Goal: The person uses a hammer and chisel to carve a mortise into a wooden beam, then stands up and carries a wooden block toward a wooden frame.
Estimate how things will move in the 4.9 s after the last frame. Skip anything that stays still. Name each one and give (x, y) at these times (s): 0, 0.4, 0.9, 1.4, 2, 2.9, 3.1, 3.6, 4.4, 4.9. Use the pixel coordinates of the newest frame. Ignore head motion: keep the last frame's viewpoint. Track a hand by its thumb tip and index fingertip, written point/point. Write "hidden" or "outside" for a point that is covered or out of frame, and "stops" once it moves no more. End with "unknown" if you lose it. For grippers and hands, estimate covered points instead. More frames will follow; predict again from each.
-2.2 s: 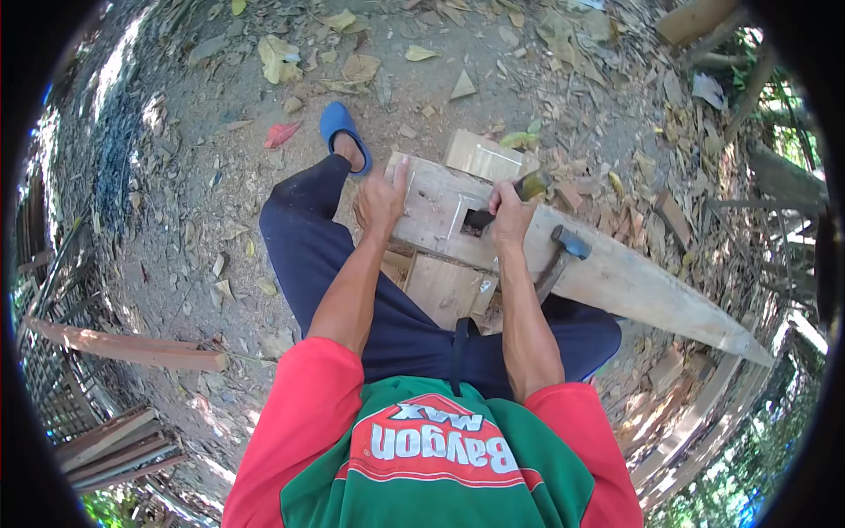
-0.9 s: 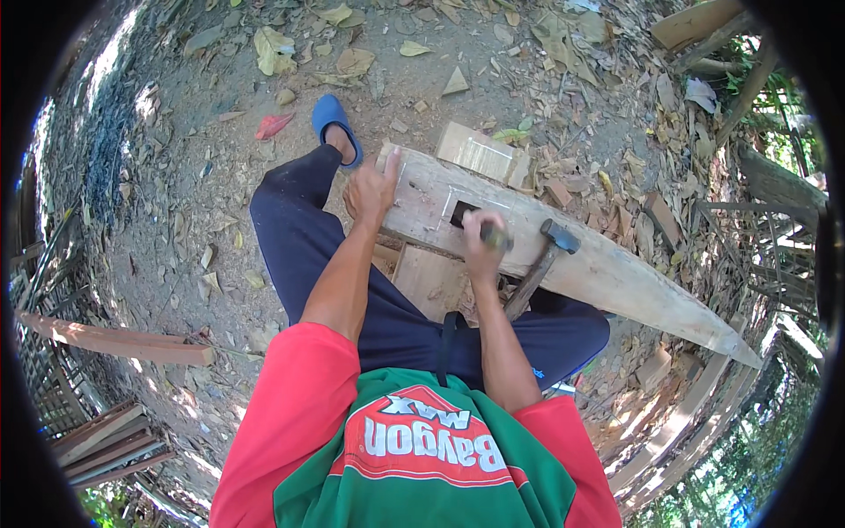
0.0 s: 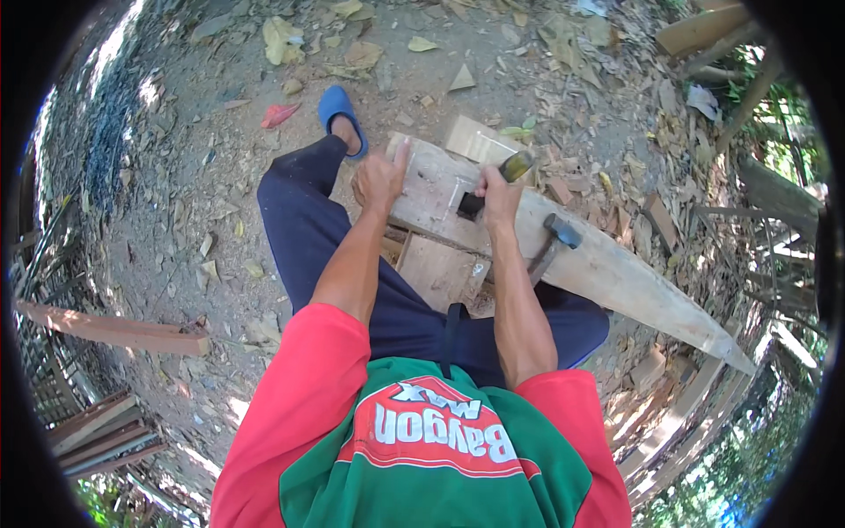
chisel with olive-green handle: (499, 180) (507, 198) (527, 205) (481, 240) (506, 189) (500, 201) (513, 198) (518, 197) (476, 254) (506, 201)
right hand: (487, 168)/(490, 176) (493, 184)/(495, 190) (518, 190)/(525, 200) (462, 219)/(469, 229) (488, 175)/(496, 185) (483, 185)/(491, 194) (503, 180)/(509, 193) (511, 172)/(514, 185) (455, 234)/(465, 240) (491, 179)/(494, 192)

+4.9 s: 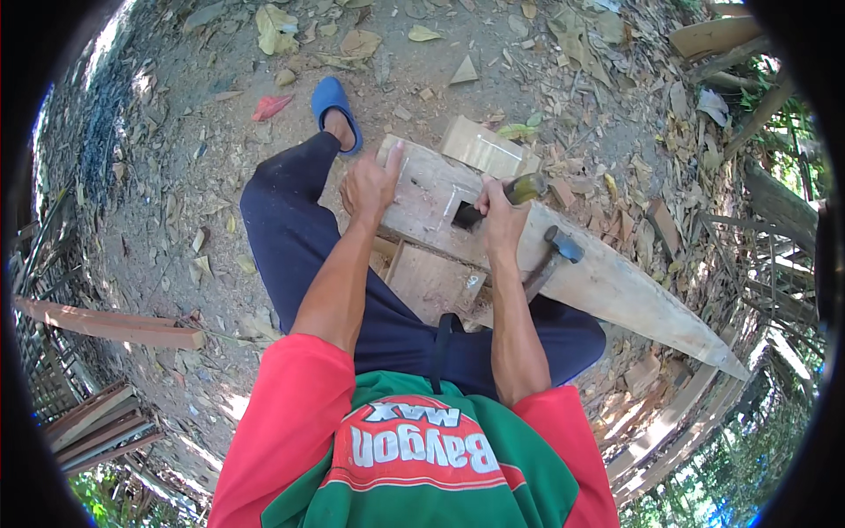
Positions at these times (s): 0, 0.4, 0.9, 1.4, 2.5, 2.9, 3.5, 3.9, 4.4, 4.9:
chisel with olive-green handle: (506, 197) (538, 222) (520, 216) (487, 219) (496, 214) (503, 193) (520, 201) (509, 208) (504, 184) (497, 202)
right hand: (490, 173)/(492, 188) (537, 194)/(544, 204) (506, 188)/(514, 200) (466, 206)/(477, 201) (474, 197)/(482, 207) (484, 181)/(490, 193) (511, 180)/(517, 196) (493, 187)/(499, 197) (488, 167)/(490, 180) (477, 184)/(483, 196)

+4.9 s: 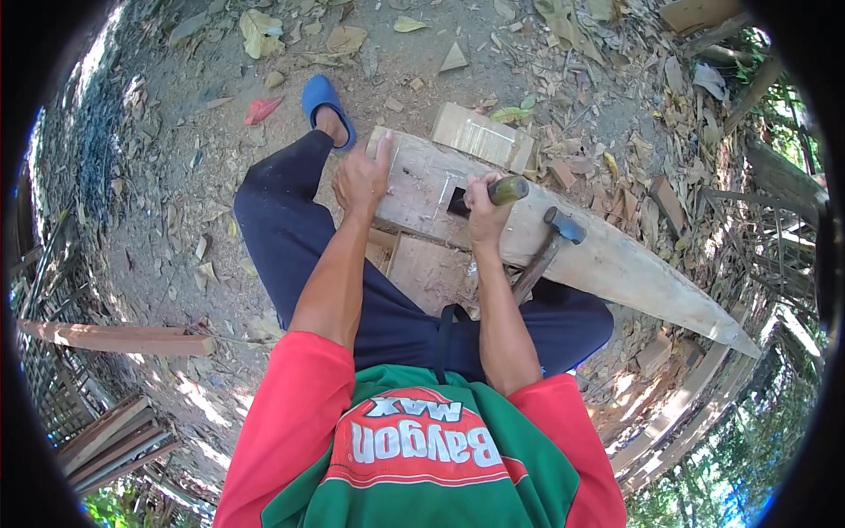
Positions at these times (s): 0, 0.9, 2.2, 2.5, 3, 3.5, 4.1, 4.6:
chisel with olive-green handle: (491, 194) (524, 318) (360, 140) (380, 139) (377, 130) (453, 154) (483, 188) (475, 191)
small sledgehammer with wooden handle: (549, 248) (549, 248) (545, 251) (544, 250) (541, 248) (554, 245) (588, 272) (581, 296)
left hand: (388, 139)/(367, 147) (428, 215)/(421, 185) (382, 129)/(380, 135) (421, 144)/(404, 146) (411, 127)/(401, 126) (494, 168)/(481, 160) (512, 207)/(494, 200) (502, 213)/(485, 204)
right hand: (469, 178)/(477, 189) (506, 309)/(517, 297) (530, 259)/(542, 267) (530, 258)/(542, 267) (525, 253)/(541, 259) (538, 247)/(545, 249) (564, 267)/(574, 261) (550, 294)/(562, 283)

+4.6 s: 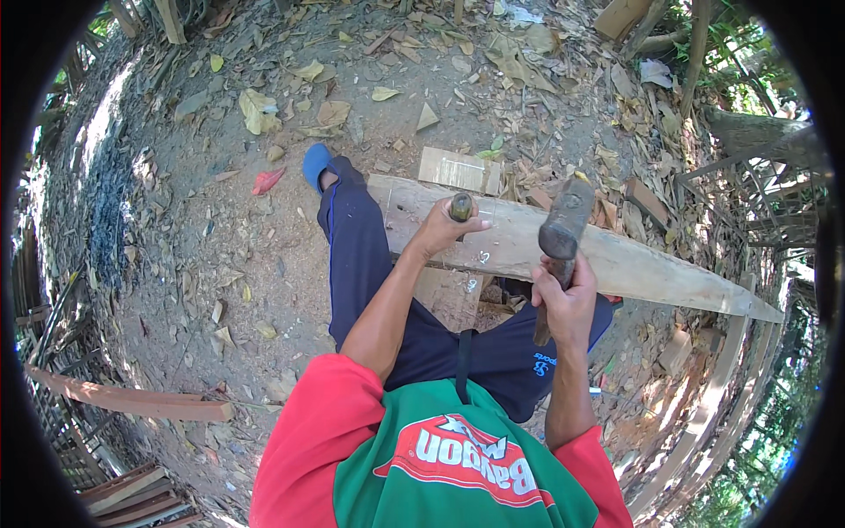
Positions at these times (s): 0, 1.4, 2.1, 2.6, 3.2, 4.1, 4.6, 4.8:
chisel with olive-green handle: (461, 211) (470, 204) (470, 213) (482, 211) (464, 220) (362, 171) (430, 203) (446, 213)
small sledgehammer with wooden handle: (560, 256) (529, 229) (517, 222) (527, 260) (534, 292) (528, 309) stops
left hand: (486, 226)/(471, 221) (496, 217)/(489, 206) (501, 220)/(500, 198) (501, 229)/(491, 216) (488, 235)/(474, 227) (388, 169)/(375, 171) (467, 211)/(452, 209) (478, 221)/(465, 219)
right hand: (535, 266)/(544, 256) (522, 248)/(531, 235) (516, 245)/(527, 236) unknown

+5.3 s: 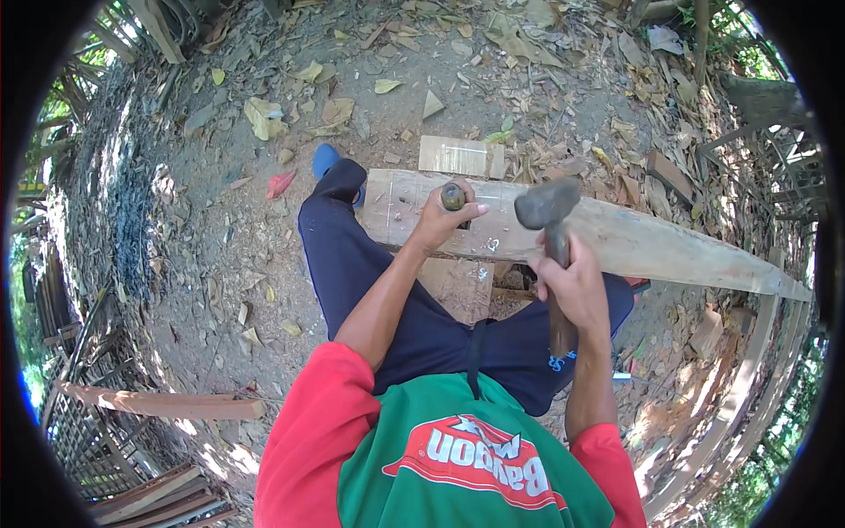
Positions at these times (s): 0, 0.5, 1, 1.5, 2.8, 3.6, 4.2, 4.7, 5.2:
chisel with olive-green handle: (454, 201) (463, 199) (484, 202) (482, 197) (391, 199) (489, 225) (489, 216) (485, 212) (476, 232)
small sledgehammer with wooden handle: (556, 247) (491, 195) (512, 210) hidden (547, 272) (571, 308) (788, 425) (526, 251) (537, 281)
left hand: (485, 208)/(470, 207) (491, 205)/(479, 195) (503, 208)/(500, 186) (503, 212)/(493, 201) (434, 201)/(416, 201) (510, 231)/(495, 223) (512, 225)/(497, 217) (501, 228)/(495, 215) (452, 278)/(415, 232)
right hand: (537, 258)/(541, 247) (495, 221)/(501, 209) (503, 239)/(515, 228) unknown

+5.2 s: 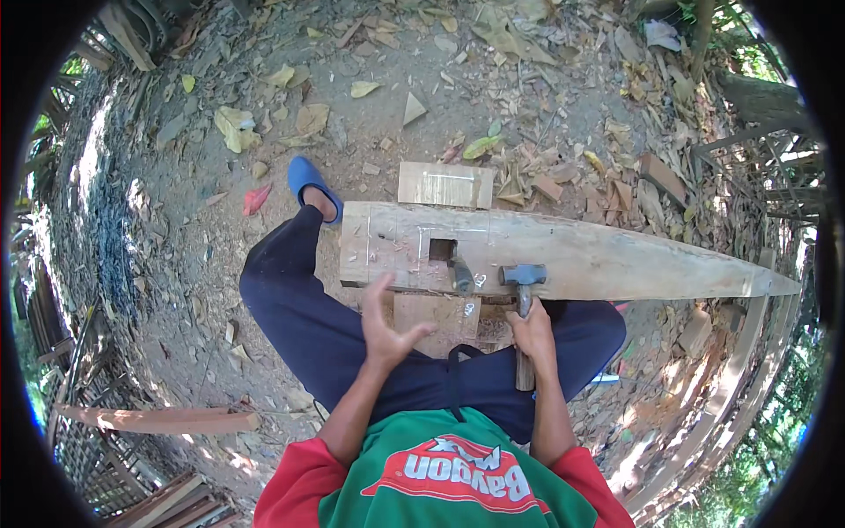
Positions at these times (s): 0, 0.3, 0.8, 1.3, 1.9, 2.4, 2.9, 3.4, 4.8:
chisel with olive-green handle: (459, 271) (465, 264) (473, 285) (471, 289) (478, 272) (484, 266) (491, 253) (456, 254) (478, 237)
small sledgehammer with wooden handle: (524, 305) (525, 306) (556, 327) (562, 427) (529, 370) (625, 461) (764, 449) (497, 267) (546, 262)
left hand: (435, 320)/(394, 273) (490, 263)/(475, 258) (505, 300)/(492, 291) (498, 302)/(487, 293) (501, 287)/(493, 275) (505, 273)/(495, 260) (507, 258)/(495, 248) (504, 257)/(503, 240) (497, 247)/(484, 222)
right hand: (511, 314)/(522, 305) (512, 313)/(520, 306) (532, 334)/(544, 328) (524, 385)/(535, 382) (515, 351)/(524, 347) (546, 368)/(554, 365) (734, 414)/(751, 394) (511, 287)/(521, 279) (534, 272)/(535, 265)

